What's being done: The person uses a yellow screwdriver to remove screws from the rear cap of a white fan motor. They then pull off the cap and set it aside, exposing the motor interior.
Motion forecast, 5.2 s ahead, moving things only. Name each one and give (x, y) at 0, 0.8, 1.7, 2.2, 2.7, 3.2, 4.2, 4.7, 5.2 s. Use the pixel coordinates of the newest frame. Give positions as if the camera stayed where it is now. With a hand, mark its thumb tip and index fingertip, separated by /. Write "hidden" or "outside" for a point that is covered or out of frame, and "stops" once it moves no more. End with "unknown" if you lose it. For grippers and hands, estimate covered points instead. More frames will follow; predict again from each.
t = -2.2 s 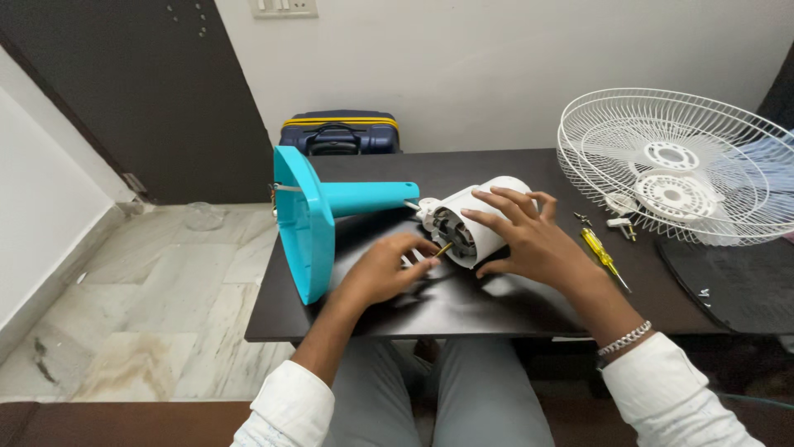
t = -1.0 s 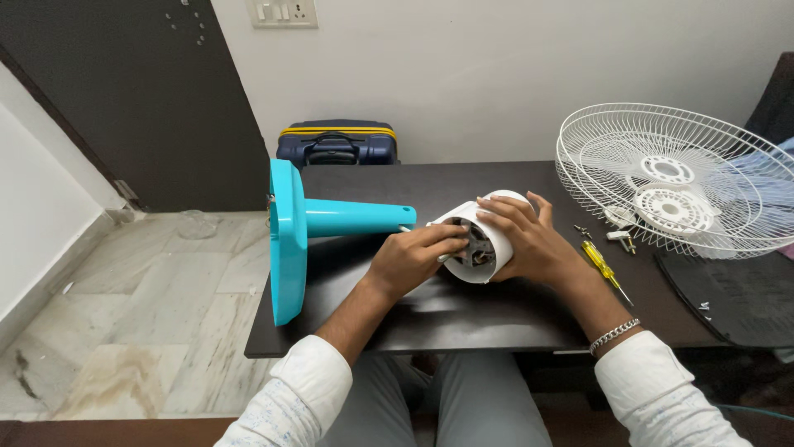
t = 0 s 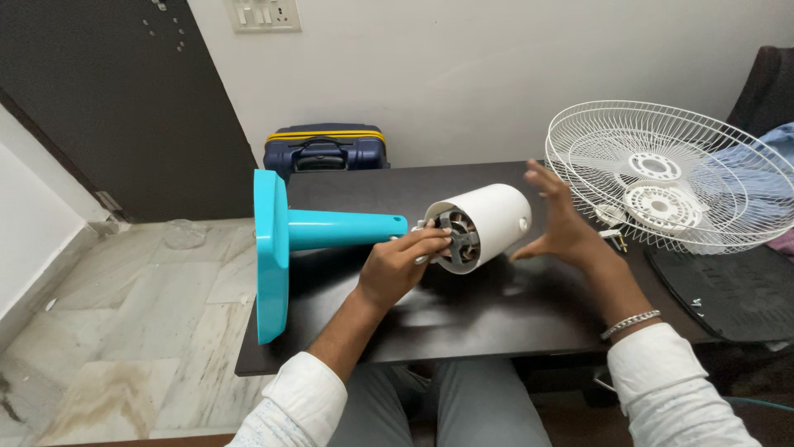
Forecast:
white fan motor: (479, 227) (481, 240) (475, 244) (475, 244) (474, 244) (472, 254) stops
left hand: (445, 249)/(447, 239) (437, 274)/(443, 264) (493, 259)/(458, 204) (489, 254)/(452, 207) (484, 257)/(447, 206) (476, 268)/(448, 214) (464, 295)/(479, 210) (462, 291)/(477, 210) (458, 291)/(475, 212)
right hand: (510, 258)/(524, 172) (507, 264)/(506, 205) (520, 270)/(527, 227) (522, 252)/(530, 237) (512, 252)/(508, 271) (499, 275)/(510, 285) (496, 285)/(513, 286) stops

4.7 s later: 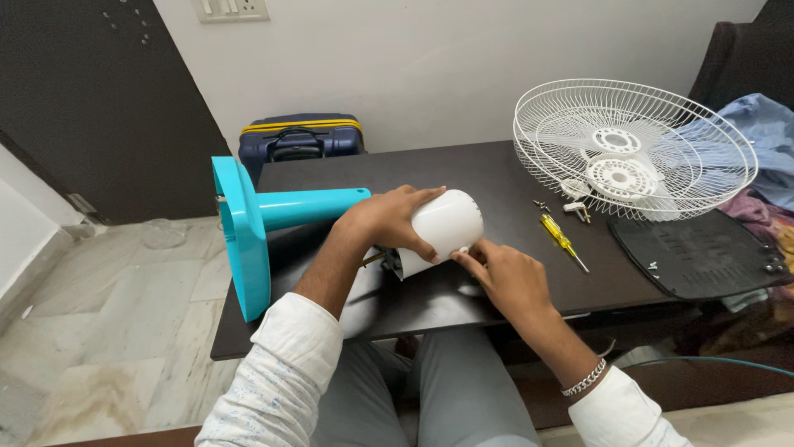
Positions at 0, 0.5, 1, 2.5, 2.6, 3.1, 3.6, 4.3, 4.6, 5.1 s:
white fan motor: (434, 232) (432, 233) (431, 233) (441, 237) (443, 237) (440, 244) (439, 247) (474, 239) (487, 238) (494, 233)
turquoise fan base stand: (264, 222) (264, 222) (264, 222) (264, 222) (264, 222) (264, 222) (228, 227) (291, 182) (317, 170) (349, 156)
left hand: (426, 265)/(439, 189) (422, 264)/(437, 191) (425, 263)/(433, 188) (457, 241)/(437, 189) (459, 242)/(439, 188) (351, 189)/(306, 140) (215, 208)/(179, 168) (277, 149)/(254, 113) (302, 147)/(283, 114) (345, 146)/(331, 103)
right hand: (456, 258)/(476, 261) (454, 258)/(472, 258) (454, 250)/(465, 253) (472, 249)/(481, 260) (472, 252)/(485, 255) (473, 264)/(496, 264) (471, 265)/(491, 261) (504, 267)/(519, 255) (517, 268)/(533, 254) (522, 266)/(537, 254)

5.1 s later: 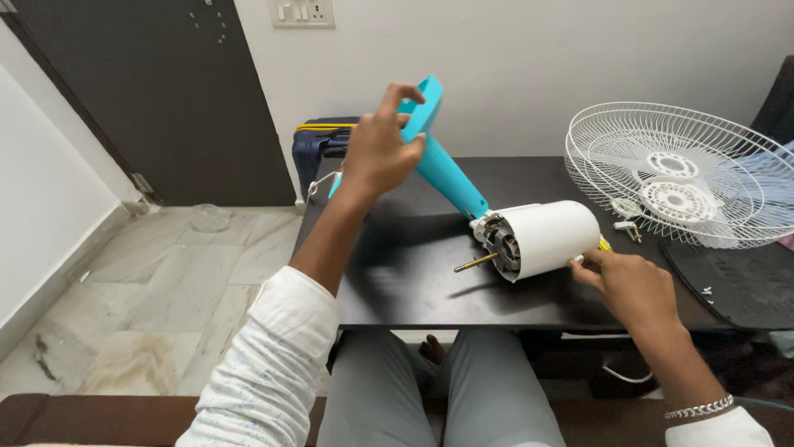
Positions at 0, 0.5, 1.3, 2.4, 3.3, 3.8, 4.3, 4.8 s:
white fan motor: (543, 238) (541, 238) (542, 235) (537, 231) (522, 233) (514, 230) stops
turquoise fan base stand: (422, 149) (399, 154) (390, 165) stops
left hand: (418, 140)/(412, 99) (387, 141)/(373, 108) (517, 252)/(516, 195) (539, 263)/(557, 257) (526, 269)/(534, 245) (513, 258)/(510, 243) (519, 257)/(502, 245) (528, 268)/(503, 255)
right hand: (570, 272)/(585, 263) (569, 268)/(584, 262) (569, 266)/(584, 267) (550, 279)/(576, 200) (526, 276)/(559, 200) (518, 269)/(553, 198) (520, 268)/(556, 200) (520, 271)/(560, 208)

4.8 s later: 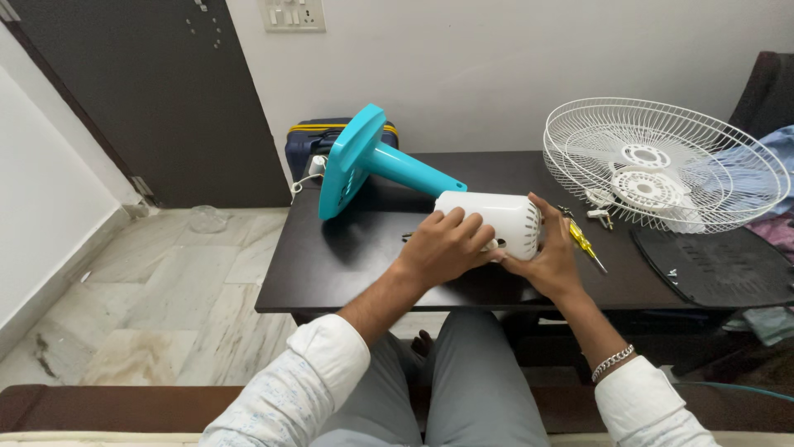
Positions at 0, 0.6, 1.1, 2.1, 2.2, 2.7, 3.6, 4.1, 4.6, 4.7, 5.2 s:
left hand: (499, 254)/(476, 242) (491, 256)/(480, 246) (501, 253)/(470, 244) (491, 255)/(482, 240) (492, 253)/(479, 243) (498, 254)/(474, 246) (500, 244)/(474, 254) (499, 257)/(472, 256) (478, 254)/(480, 251) (477, 253)/(480, 252) (489, 266)/(470, 239)

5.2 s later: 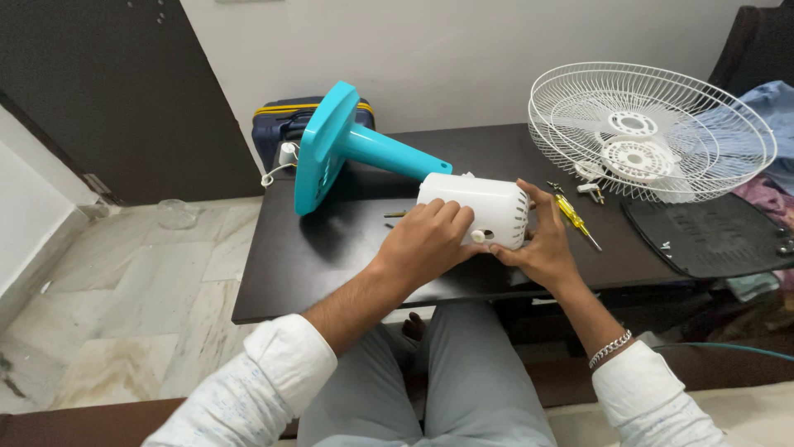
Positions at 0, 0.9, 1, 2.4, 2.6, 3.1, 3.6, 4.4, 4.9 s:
left hand: (481, 255)/(459, 227) (498, 237)/(482, 220) (497, 236)/(482, 220) (493, 230)/(496, 219) (488, 231)/(501, 222) (497, 244)/(500, 210) (490, 239)/(499, 196) (492, 244)/(499, 195) (487, 246)/(505, 207)
right hand: (486, 248)/(519, 183) (496, 236)/(526, 177) stops

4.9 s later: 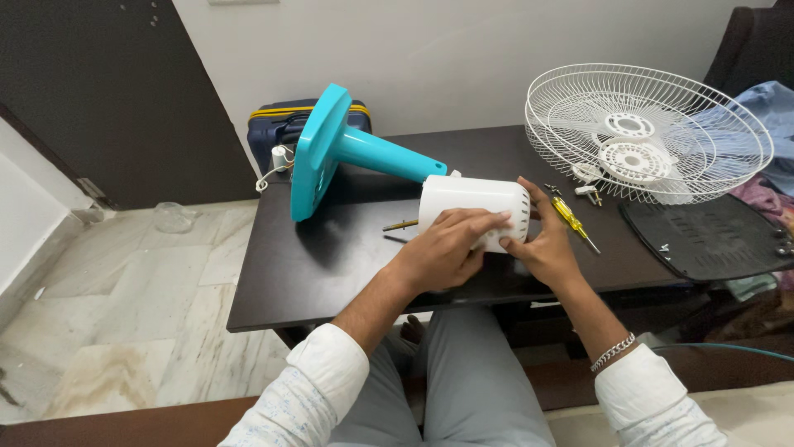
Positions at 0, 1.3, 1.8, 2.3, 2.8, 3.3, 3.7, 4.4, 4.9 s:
white fan motor: (475, 214) (473, 228) (479, 235) (481, 231) (491, 229) (491, 233) (489, 244) stops
left hand: (484, 252)/(502, 214) (495, 281)/(495, 255) (489, 286)/(492, 273) (493, 278)/(495, 253) (518, 270)/(519, 256) (508, 274)/(502, 261) (413, 188)/(409, 189) (444, 182)/(449, 197) (445, 178)/(448, 197)
right hand: (493, 239)/(519, 180) (495, 262)/(509, 198) (506, 263)/(514, 206) (511, 250)/(515, 197) (530, 218)/(527, 195) (521, 224)/(530, 206) (518, 249)/(535, 225) (519, 255)/(532, 227) (513, 253)/(521, 221)

